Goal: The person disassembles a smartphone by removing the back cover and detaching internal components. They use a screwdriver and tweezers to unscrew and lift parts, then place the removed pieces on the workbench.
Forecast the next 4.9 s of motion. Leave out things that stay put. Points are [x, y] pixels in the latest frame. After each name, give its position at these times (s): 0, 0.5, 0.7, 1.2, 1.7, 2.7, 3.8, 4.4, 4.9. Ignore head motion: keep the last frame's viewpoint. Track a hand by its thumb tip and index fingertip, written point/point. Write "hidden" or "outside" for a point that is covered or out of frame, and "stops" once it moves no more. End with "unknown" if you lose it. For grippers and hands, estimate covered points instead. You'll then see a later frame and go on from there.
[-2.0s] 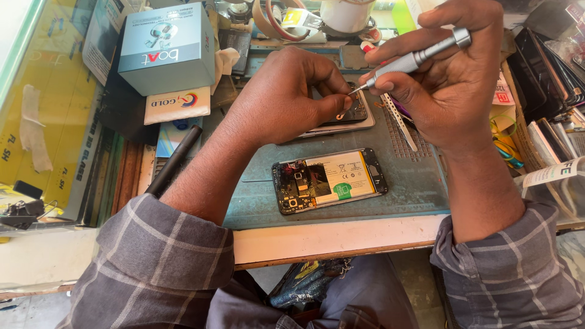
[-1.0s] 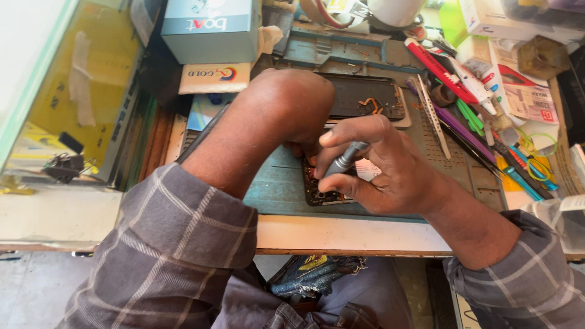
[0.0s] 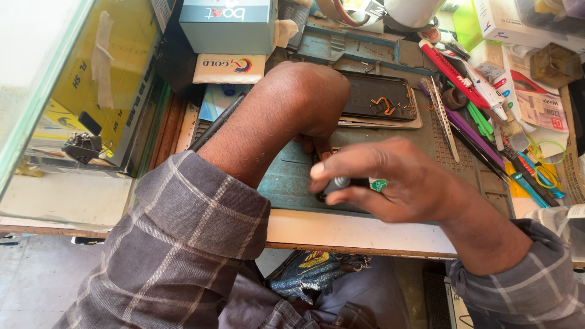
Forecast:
silver precision screwdriver: [337, 184] [346, 179] [339, 182] [344, 178] [341, 183] [445, 103] [441, 74] [451, 95] [423, 136]
right hand: [338, 206]/[325, 171] [328, 207]/[327, 167] [337, 202]/[325, 170] [332, 205]/[329, 165] [335, 206]/[328, 173] [412, 129]/[452, 64] [419, 85]/[441, 41] [430, 102]/[437, 51] [409, 154]/[395, 110]

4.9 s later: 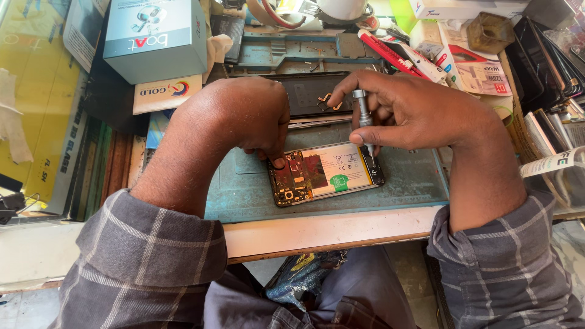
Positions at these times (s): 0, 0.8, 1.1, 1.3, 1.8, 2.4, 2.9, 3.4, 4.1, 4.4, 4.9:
silver precision screwdriver: [366, 122] [378, 68] [377, 67] [391, 55] [418, 35] [422, 30] [420, 32] [407, 40] [310, 119] [308, 123] [306, 125]
left hand: [277, 167]/[268, 152] [335, 136]/[338, 116] [335, 126]/[335, 119] [338, 115]/[339, 107] [347, 73]/[334, 88] [344, 56]/[338, 67] [351, 68]/[340, 81] [352, 71]/[326, 87] [271, 165]/[257, 160] [272, 165]/[259, 158] [271, 165]/[260, 157]
right hand: [357, 142]/[335, 102] [356, 85]/[376, 29] [355, 83]/[377, 27] [369, 63]/[405, 1] [393, 47]/outside [392, 42]/outside [391, 45]/outside [376, 57]/[430, 0] [294, 142]/[292, 89] [292, 142]/[289, 96] [290, 152]/[282, 101]

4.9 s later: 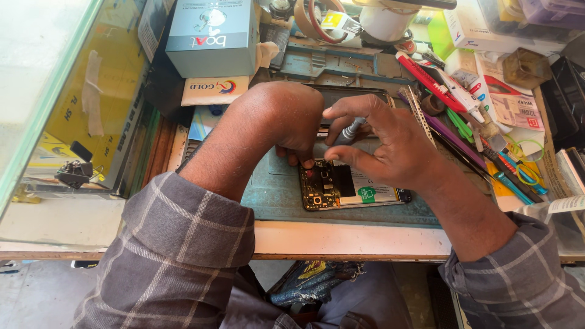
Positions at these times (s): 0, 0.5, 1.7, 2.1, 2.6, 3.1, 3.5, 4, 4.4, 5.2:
silver precision screwdriver: [349, 133] [351, 133] [350, 135] [349, 133] [348, 134] [347, 130] [403, 127] [397, 147] [396, 150] [394, 151]
left hand: [304, 168]/[295, 159] [304, 168]/[291, 160] [308, 168]/[293, 158] [306, 166]/[294, 157] [308, 170]/[295, 158] [307, 167]/[293, 158] [304, 162]/[293, 159] [301, 156]/[303, 153] stops
right hand: [329, 157]/[332, 109] [343, 149]/[339, 117] [328, 156]/[333, 112] [329, 160]/[330, 108] [329, 156]/[330, 108] [336, 152]/[333, 102] [390, 150]/[379, 105] [387, 171]/[373, 139] [388, 175]/[371, 145] [384, 175]/[369, 146]

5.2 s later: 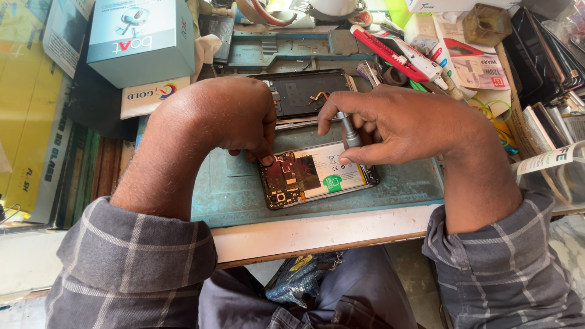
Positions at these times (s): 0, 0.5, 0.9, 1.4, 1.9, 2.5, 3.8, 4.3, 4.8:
silver precision screwdriver: [351, 134] [353, 134] [354, 131] [352, 134] [354, 132] [352, 130] [388, 50] [394, 44] [390, 44]
left hand: [259, 154]/[261, 149] [259, 153]/[262, 148] [261, 152]/[264, 147] [260, 151]/[264, 148] [260, 150]/[267, 148] [259, 151]/[266, 148] [334, 110]/[336, 107] [334, 106]/[334, 106] [331, 101]/[332, 103]
right hand: [344, 161]/[325, 132] [346, 160]/[328, 131] [348, 156]/[326, 125] [344, 161]/[325, 130] [346, 157]/[323, 126] [344, 159]/[327, 127] [367, 67]/[400, 8] [370, 55]/outside [368, 64]/outside

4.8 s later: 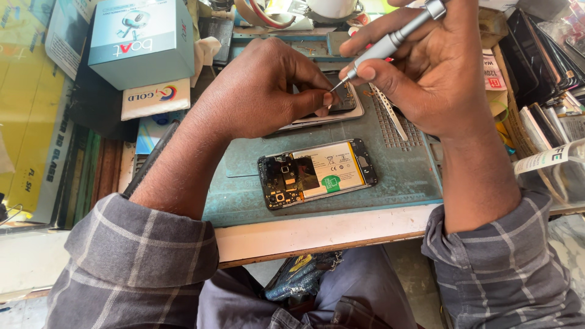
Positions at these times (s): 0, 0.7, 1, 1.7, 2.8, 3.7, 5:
silver precision screwdriver: [386, 46] [334, 91] [280, 122] [271, 121] [262, 133] [267, 125] [262, 132]
left hand: [329, 101]/[329, 103] [265, 114]/[264, 118] [246, 103]/[249, 113] [223, 106]/[218, 111] [225, 124]/[233, 113] [249, 66]/[245, 62] [252, 75]/[254, 69]
right hand: [364, 65]/outside [312, 113]/[339, 56] [270, 148]/[268, 96] [259, 143]/[253, 96] [257, 148]/[235, 123] [259, 145]/[251, 112] [257, 157]/[238, 119]

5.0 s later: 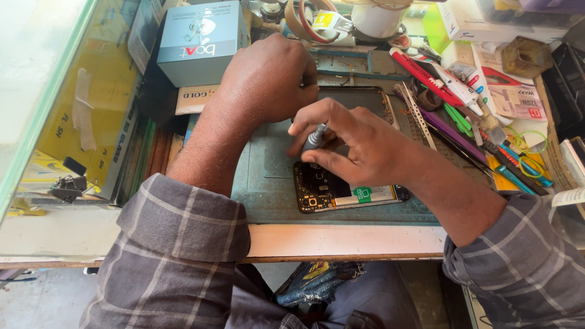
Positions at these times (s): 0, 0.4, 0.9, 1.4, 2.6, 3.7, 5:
silver precision screwdriver: [314, 138] [315, 140] [320, 138] [430, 33] [419, 48] [401, 55] [413, 44]
left hand: [304, 86]/[305, 81] [306, 83]/[303, 83] [314, 84]/[308, 81] [342, 67]/[331, 88] [343, 76]/[355, 88] [337, 98]/[331, 100] [346, 78]/[349, 90]
right hand: [305, 160]/[295, 124] [305, 164]/[296, 127] [308, 162]/[298, 122] [409, 38]/outside [386, 57]/[461, 6] [369, 61]/[437, 3] [386, 52]/outside

